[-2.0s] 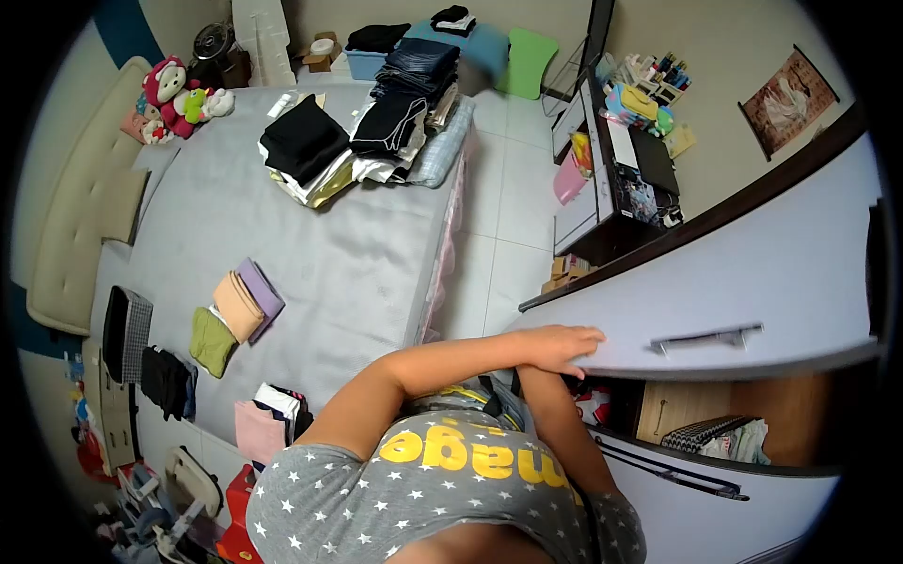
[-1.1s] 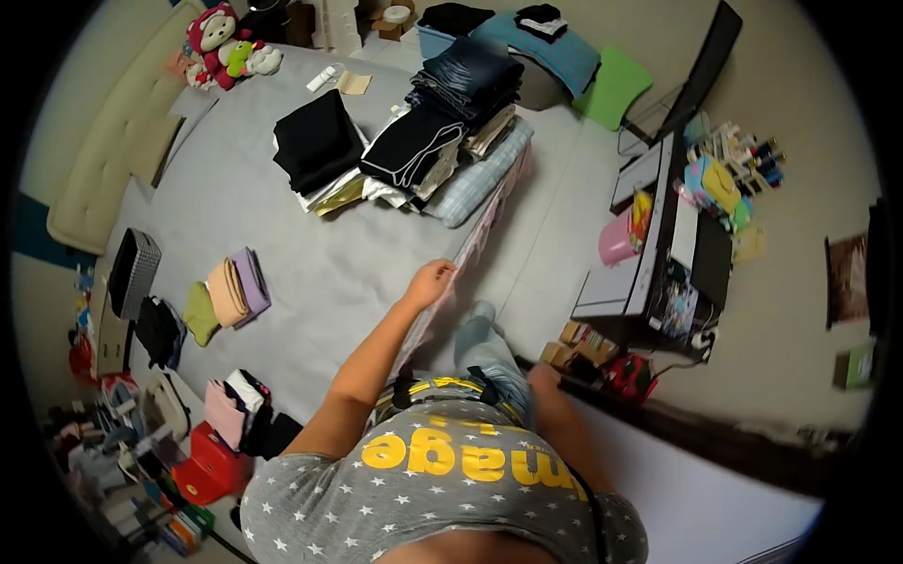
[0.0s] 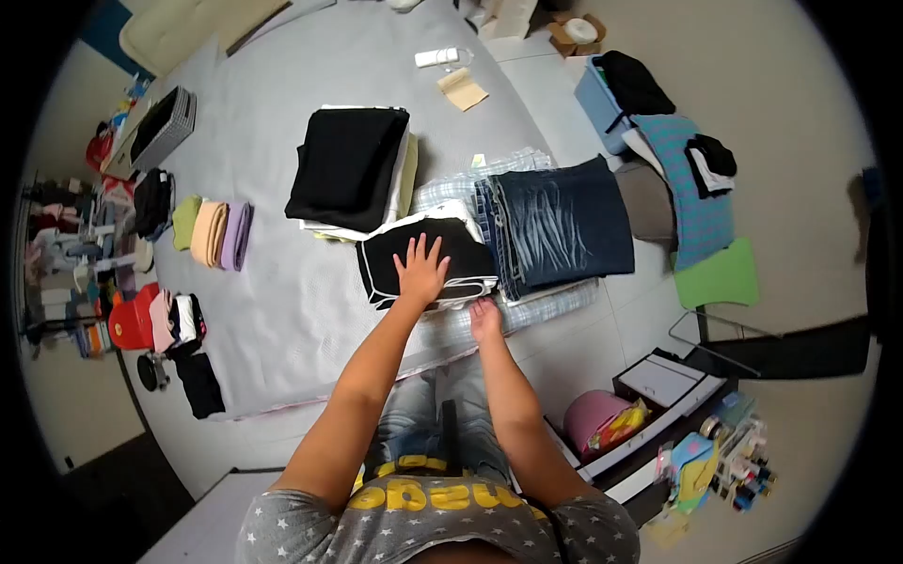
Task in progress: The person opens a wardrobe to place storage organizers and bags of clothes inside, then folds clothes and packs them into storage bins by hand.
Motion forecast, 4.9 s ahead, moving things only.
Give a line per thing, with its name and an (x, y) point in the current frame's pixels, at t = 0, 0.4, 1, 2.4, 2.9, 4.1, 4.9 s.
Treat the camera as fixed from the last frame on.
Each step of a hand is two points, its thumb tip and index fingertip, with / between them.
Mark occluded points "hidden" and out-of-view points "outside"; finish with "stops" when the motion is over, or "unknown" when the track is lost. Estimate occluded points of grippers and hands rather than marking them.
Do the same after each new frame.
stack of folded black, white and denim shorts: (426, 259) (422, 268) (418, 272) (319, 338) (198, 342) (200, 347) (203, 339)
left hand: (447, 261)/(438, 238) (416, 270)/(408, 250) (382, 283)/(374, 266) (296, 348)/(288, 338) (185, 336)/(180, 337) (207, 361)/(205, 353) (209, 352)/(198, 337)
right hand: (485, 298)/(483, 292) (486, 287)/(481, 283) (469, 272)/(469, 267) (349, 299)/(337, 303) (218, 315)/(213, 317) (276, 365)/(280, 363) (265, 343)/(270, 342)

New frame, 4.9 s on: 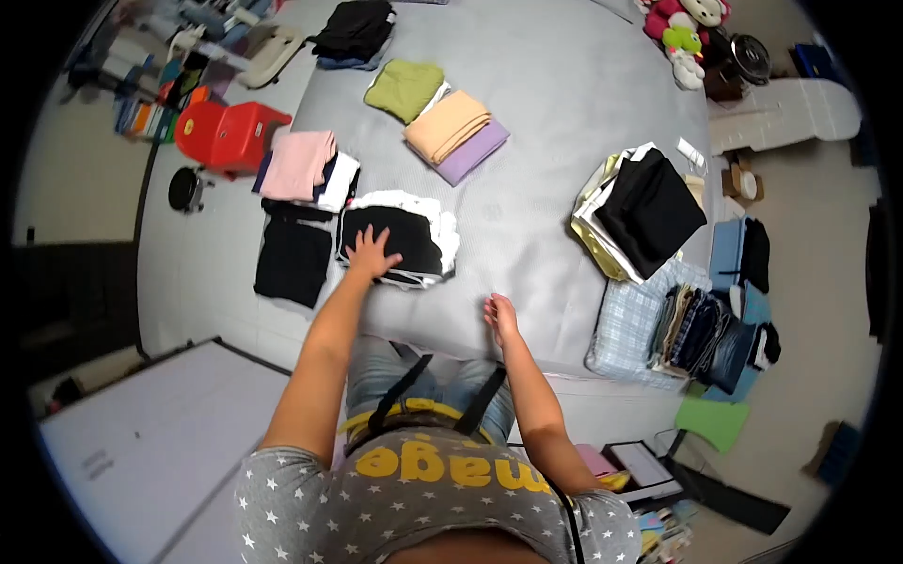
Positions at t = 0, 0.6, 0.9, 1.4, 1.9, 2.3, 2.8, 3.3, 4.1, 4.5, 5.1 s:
stack of folded black, white and denim shorts: (398, 238) (394, 240) (390, 235) (336, 241) (174, 211) (137, 189) (189, 58) outside outside outside outside
left hand: (400, 260)/(386, 230) (382, 257)/(376, 225) (365, 239)/(366, 227) (307, 256)/(314, 229) unknown
right hand: (494, 297)/(491, 295) (465, 259)/(449, 257) (435, 227)/(417, 221) (399, 246)/(381, 223) (181, 225)/(180, 205) (151, 201)/(153, 183) (208, 54)/(210, 45) outside outside outside outside

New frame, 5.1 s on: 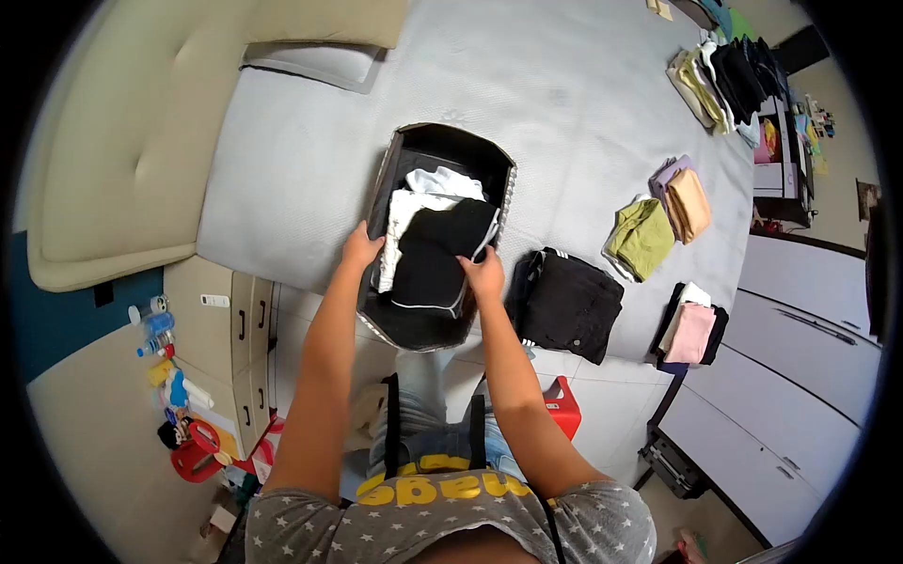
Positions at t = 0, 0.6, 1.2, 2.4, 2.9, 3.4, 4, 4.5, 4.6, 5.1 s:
stack of folded black, white and denim shorts: (437, 240) (617, 341) (746, 433) (790, 379) (798, 331) (807, 256) (783, 190) (762, 195) (766, 196) (744, 195)
houndstooth fabric storage bin: (437, 234) (591, 308) (738, 421) (784, 372) (792, 323) (800, 250) (774, 186) (754, 194) (763, 196) (740, 193)
left hand: (382, 237)/(365, 221) (590, 360)/(586, 341) (755, 420)/(757, 412) (787, 380)/(787, 374) (794, 342)/(793, 336) (809, 272)/(807, 267) (787, 217)/(783, 216) (766, 222)/(762, 224) (776, 224)/(774, 226) (753, 202)/(745, 206)
right hand: (460, 260)/(487, 249) (625, 359)/(644, 340) (743, 447)/(743, 448) (791, 386)/(794, 380) (804, 330)/(807, 318) (809, 254)/(809, 238) (785, 184)/(779, 166) (767, 189)/(761, 174) (770, 186)/(767, 171) (746, 168)/(740, 168)

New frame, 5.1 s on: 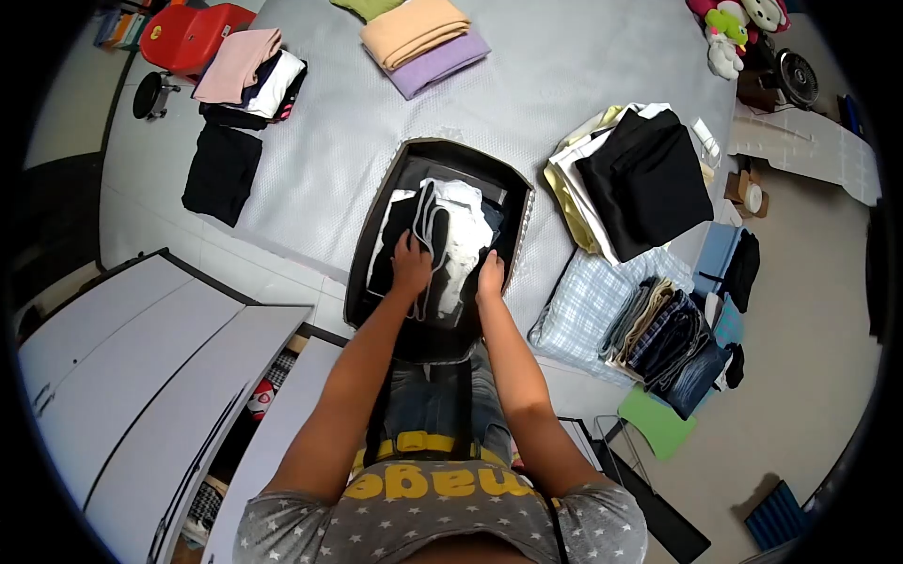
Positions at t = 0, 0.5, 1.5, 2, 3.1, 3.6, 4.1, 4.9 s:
stack of folded black, white and denim shorts: (437, 245) (441, 240) (444, 194) (456, 195) (451, 182) (449, 190) (456, 187) (461, 192)
houndstooth fabric storage bin: (440, 248) (440, 248) (440, 248) (440, 248) (442, 228) (435, 232) (437, 229) (445, 206)
left hand: (425, 251)/(415, 230) (394, 237)/(396, 231) (418, 174)/(430, 181) (430, 144)/(441, 155) (374, 197)/(373, 187) (371, 219)/(365, 213) (392, 178)/(392, 175) (429, 153)/(424, 162)
right hand: (492, 249)/(490, 253) (479, 243)/(470, 246) (490, 195)/(487, 188) (496, 198)/(496, 177) (428, 252)/(428, 232) (392, 244)/(394, 231) (495, 227)/(511, 220) (501, 196)/(489, 195)

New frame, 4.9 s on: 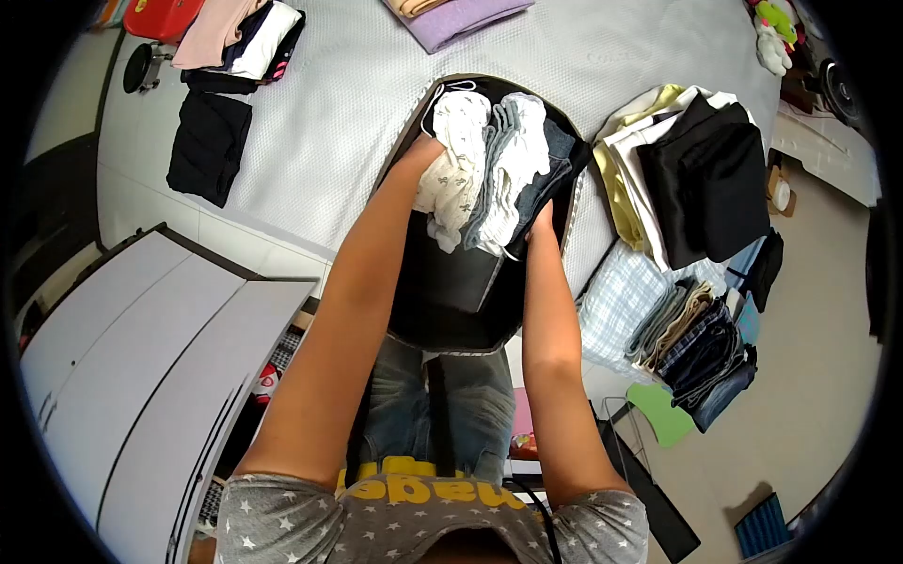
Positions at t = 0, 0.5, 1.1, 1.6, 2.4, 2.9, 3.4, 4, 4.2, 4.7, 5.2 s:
stack of folded black, white and denim shorts: (494, 169) (514, 152) (514, 152) (485, 146) (483, 150) (464, 187) (476, 234) (486, 223) (482, 203) (488, 145) (500, 153)
left hand: (457, 121)/(450, 130) (489, 116)/(480, 112) (468, 105)/(480, 123) (434, 180)/(464, 159) (448, 175)/(473, 159) (447, 151)/(443, 164) (474, 203)/(460, 186) (432, 227)/(437, 205) (410, 222)/(425, 205) (472, 205)/(482, 185) (469, 184)/(481, 174)
right hand: (541, 177)/(526, 173) (550, 159)/(541, 155) (570, 159)/(546, 151) (507, 92)/(494, 110) (487, 90)/(489, 76) (518, 204)/(494, 210) (512, 274)/(487, 264) (543, 282)/(523, 258) (567, 245)/(552, 225) (552, 69)/(546, 101) (527, 95)/(527, 95)

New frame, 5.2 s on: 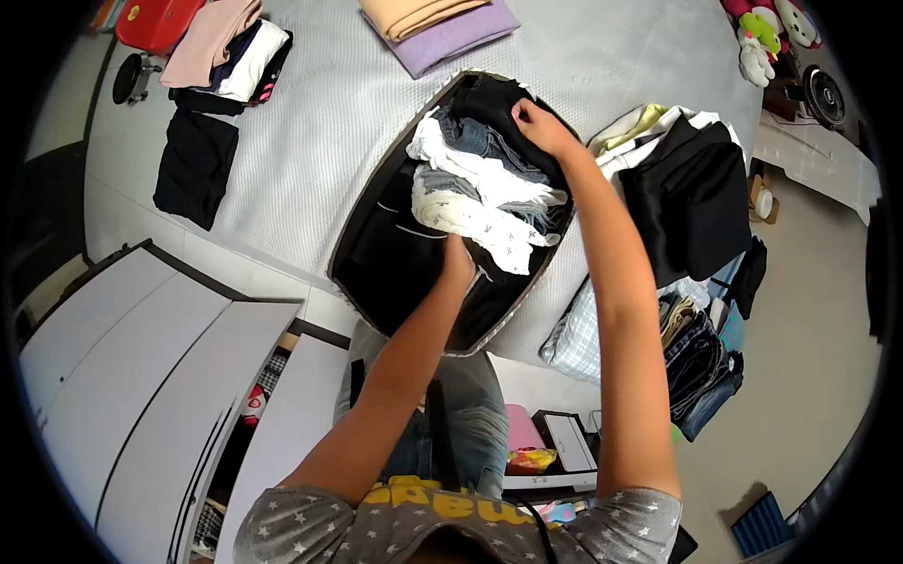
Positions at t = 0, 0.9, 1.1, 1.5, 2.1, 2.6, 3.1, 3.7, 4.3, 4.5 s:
stack of folded black, white and denim shorts: (484, 180) (487, 171) (487, 171) (458, 174) (474, 178) (492, 207) (482, 201) stops
houndstooth fabric storage bin: (451, 216) (448, 204) (453, 210) (403, 169) (396, 169) (403, 180) stops
left hand: (454, 212)/(465, 201) (478, 198)/(458, 181) (467, 195)/(456, 184) (380, 153)/(402, 151) (457, 136)/(466, 134) (467, 149)/(492, 156) (447, 146)/(469, 144) (423, 220)/(421, 228) (430, 199)/(444, 208) (428, 200)/(422, 194)
right hand: (512, 123)/(511, 122) (550, 102)/(556, 96) (548, 131)/(555, 120) (517, 237)/(519, 207) (531, 162)/(504, 154) (530, 197)/(510, 186) (491, 194)/(484, 166) (432, 141)/(438, 126) (427, 146)/(437, 123) (415, 146)/(422, 133)

